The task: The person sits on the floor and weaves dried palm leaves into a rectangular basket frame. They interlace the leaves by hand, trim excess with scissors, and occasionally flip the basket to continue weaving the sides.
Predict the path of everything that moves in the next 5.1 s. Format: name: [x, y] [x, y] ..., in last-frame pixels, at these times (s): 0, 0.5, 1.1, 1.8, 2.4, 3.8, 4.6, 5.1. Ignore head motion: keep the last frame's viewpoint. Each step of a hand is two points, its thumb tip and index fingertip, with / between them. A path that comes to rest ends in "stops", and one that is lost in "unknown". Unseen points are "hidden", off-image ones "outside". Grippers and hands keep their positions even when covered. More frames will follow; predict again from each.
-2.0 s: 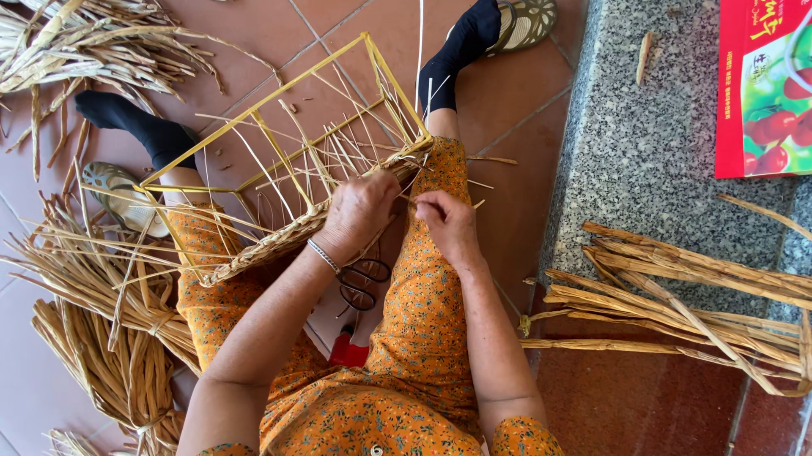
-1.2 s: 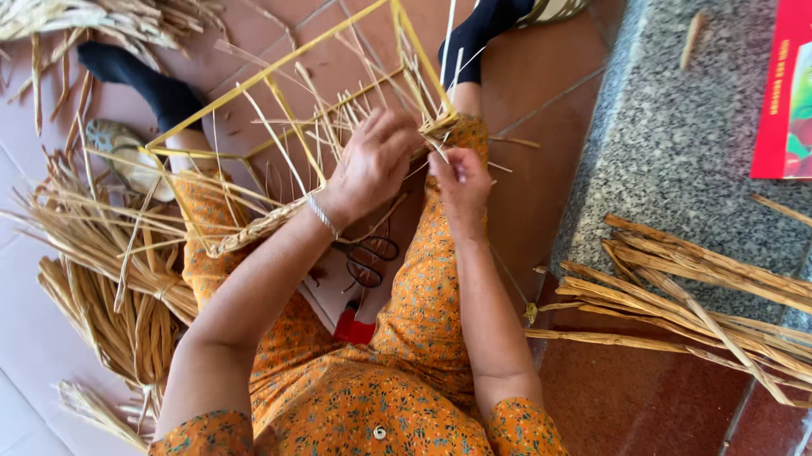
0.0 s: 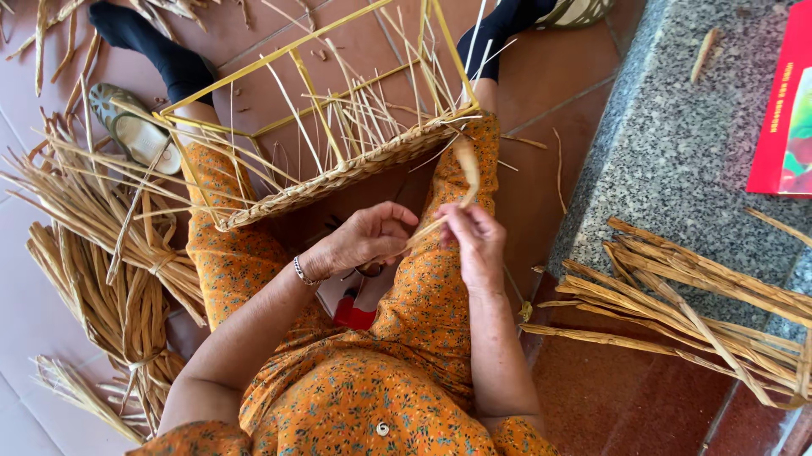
flat dried leaf strip: [454, 209] [493, 208] [489, 187] [482, 186] [470, 177] [535, 180] [457, 148] [450, 140]
left hand: [403, 246]/[412, 229] [452, 222]/[455, 213] [422, 128]/[428, 127] [427, 124]/[434, 122] [422, 124]/[429, 122] [441, 127]/[444, 122] [439, 122]/[428, 113] [439, 121]/[439, 104]
right hand: [450, 211]/[442, 209] [474, 218]/[482, 208] [445, 142]/[447, 144] [434, 126]/[441, 130] [436, 128]/[437, 129] [540, 187]/[529, 175] [470, 138]/[469, 161] [453, 124]/[445, 140]

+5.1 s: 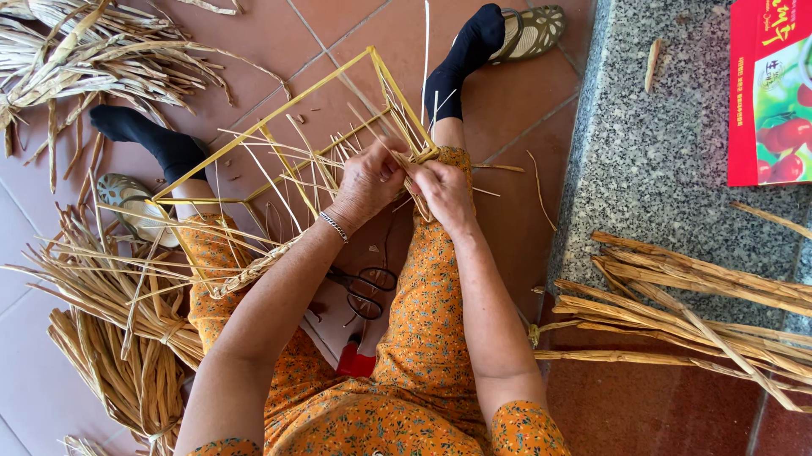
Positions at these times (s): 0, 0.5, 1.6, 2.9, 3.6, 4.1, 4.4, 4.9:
flat dried leaf strip: [415, 184] [413, 185] [400, 163] [407, 158] [409, 158] [414, 141] [409, 157] [415, 160]
left hand: [403, 167]/[400, 152] [401, 168]/[402, 157] [410, 160]/[402, 141] [414, 164]/[417, 143] [415, 160]/[416, 146] [412, 161]/[407, 142] [408, 164]/[412, 153] [402, 165]/[403, 124]
right hand: [416, 168]/[412, 183] [414, 171]/[414, 166] [408, 163]/[420, 162] [405, 161]/[415, 154] [405, 162]/[417, 155] [405, 161]/[420, 155] [408, 165]/[419, 158] [412, 174]/[422, 175]

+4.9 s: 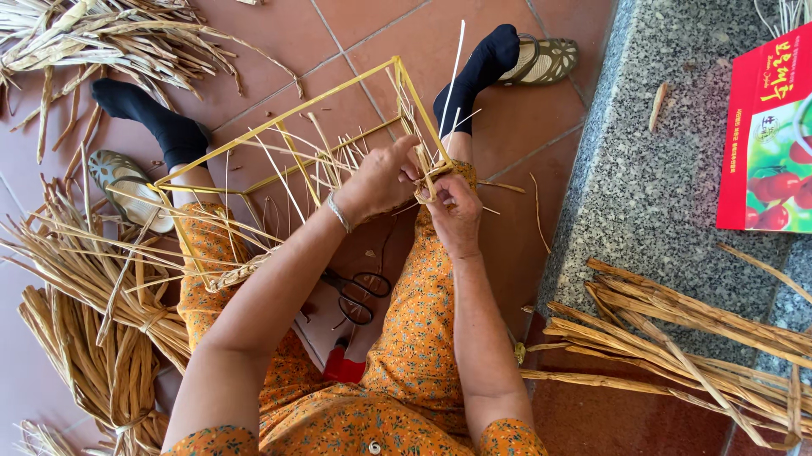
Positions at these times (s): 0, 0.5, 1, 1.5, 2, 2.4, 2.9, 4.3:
flat dried leaf strip: [428, 177] [472, 208] [464, 196] [479, 199] [471, 210] [501, 218] [444, 197] [420, 163]
left hand: [415, 181]/[420, 141] [412, 180]/[418, 163] [416, 188]/[416, 175] [420, 189]/[418, 176] [423, 186]/[414, 180] [414, 178]/[426, 166] [426, 180]/[432, 146] [435, 168]/[437, 160]
right hand: [424, 191]/[433, 192] [505, 228]/[508, 232] [477, 195]/[487, 180] [435, 179]/[449, 188] [453, 203]/[459, 204] [519, 227]/[511, 214] [451, 211]/[458, 225] [436, 167]/[450, 170]

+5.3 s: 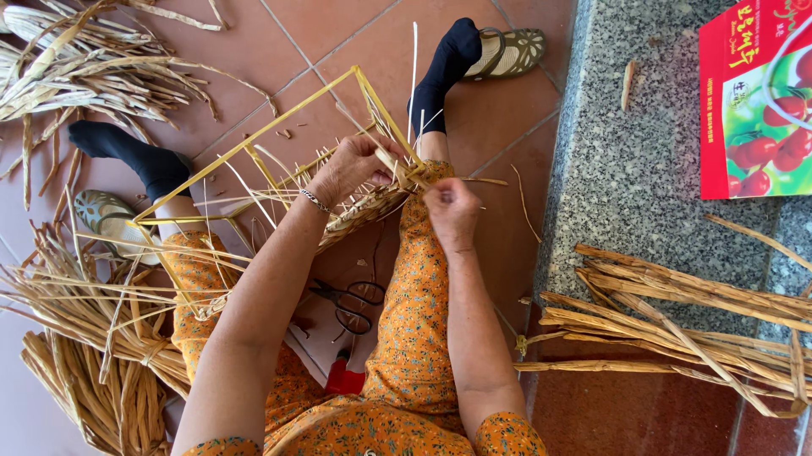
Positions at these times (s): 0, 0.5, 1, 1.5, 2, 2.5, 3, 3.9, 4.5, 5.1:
flat dried leaf strip: [403, 171] [445, 193] [464, 190] [446, 204] [463, 186] [410, 179] [395, 158] [392, 161] [398, 162] [397, 166]
left hand: [395, 157]/[402, 156] [392, 189]/[409, 171] [406, 164]/[404, 166] [398, 164]/[398, 164] [371, 168]/[386, 129] [404, 166]/[399, 143] [408, 161]/[407, 150] [417, 160]/[411, 156] [419, 163]/[404, 145] [412, 163]/[408, 155]
right hand: [430, 184]/[430, 184] [481, 208]/[486, 193] [419, 173]/[435, 178] [426, 195]/[438, 202] [468, 197]/[458, 180] [426, 159]/[428, 182] [416, 173]/[426, 165] [414, 170]/[424, 169] [416, 177]/[423, 172] [428, 174]/[428, 184]

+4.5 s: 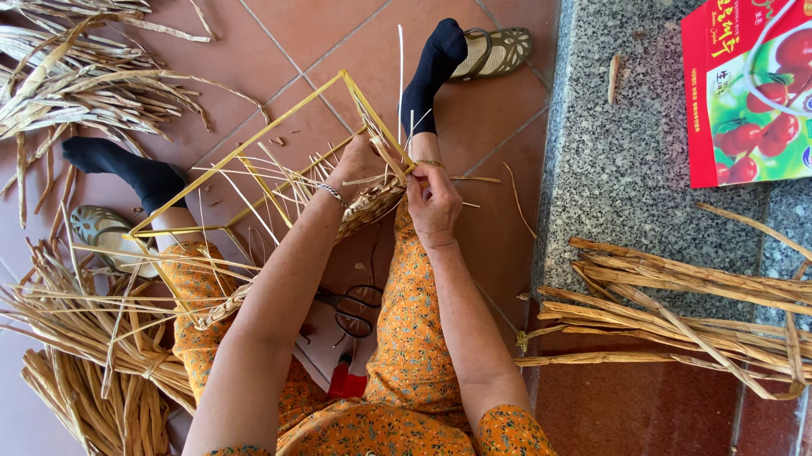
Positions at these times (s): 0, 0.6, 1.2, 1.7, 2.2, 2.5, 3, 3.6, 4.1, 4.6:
flat dried leaf strip: [391, 162] [390, 166] [442, 183] [435, 193] [447, 192] [449, 154] [404, 152] stops
left hand: [412, 162]/[397, 146] [405, 162]/[401, 155] [387, 192]/[400, 161] [407, 177]/[403, 162] [406, 178]/[403, 167] [385, 181]/[399, 162] [384, 146]/[383, 111] [400, 154]/[401, 154] [409, 162]/[403, 154] [402, 134]/[406, 133]
right hand: [409, 176]/[416, 170] [421, 173]/[422, 182] [459, 201]/[471, 167] [414, 188]/[418, 190] [444, 179]/[442, 178] [444, 154]/[444, 139] [408, 140]/[416, 115] [406, 172]/[418, 164] [405, 163]/[418, 161] [401, 175]/[411, 170]

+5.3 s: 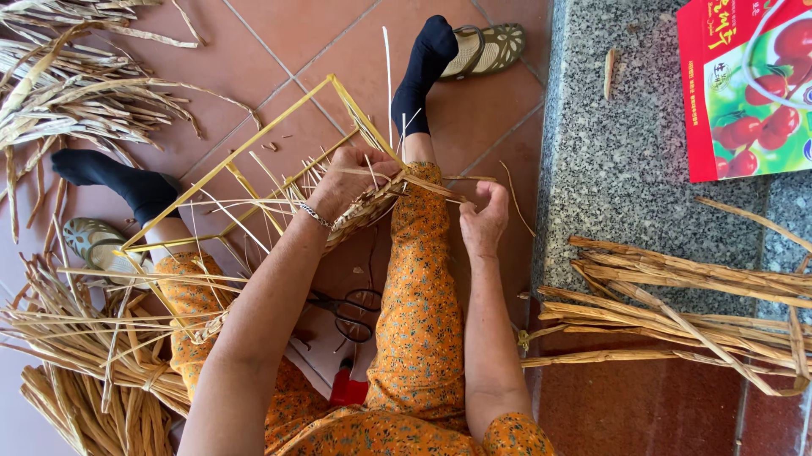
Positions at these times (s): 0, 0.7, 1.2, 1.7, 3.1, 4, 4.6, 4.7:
yellow wire basket frame with woven leaves: [266, 206] [265, 202] [262, 204] [263, 203] [264, 204] [272, 218] [221, 191] [247, 180]
flat dried leaf strip: [431, 187] [445, 183] [390, 147] [399, 161] [462, 157] [418, 141] hidden hidden
left hand: [396, 164]/[395, 167] [403, 148]/[396, 154] [413, 167]/[402, 152] [399, 152]/[388, 140] [404, 141]/[394, 156] [235, 332]/[213, 318] [158, 214]/[99, 199] [170, 232]/[133, 212]
right hand: [471, 194]/[480, 182] [417, 177]/[434, 180] [401, 143]/[398, 139] [397, 140]/[394, 142] [444, 139]/[442, 149] [399, 165]/[395, 140] [357, 253]/[355, 238] [333, 285]/[331, 280]

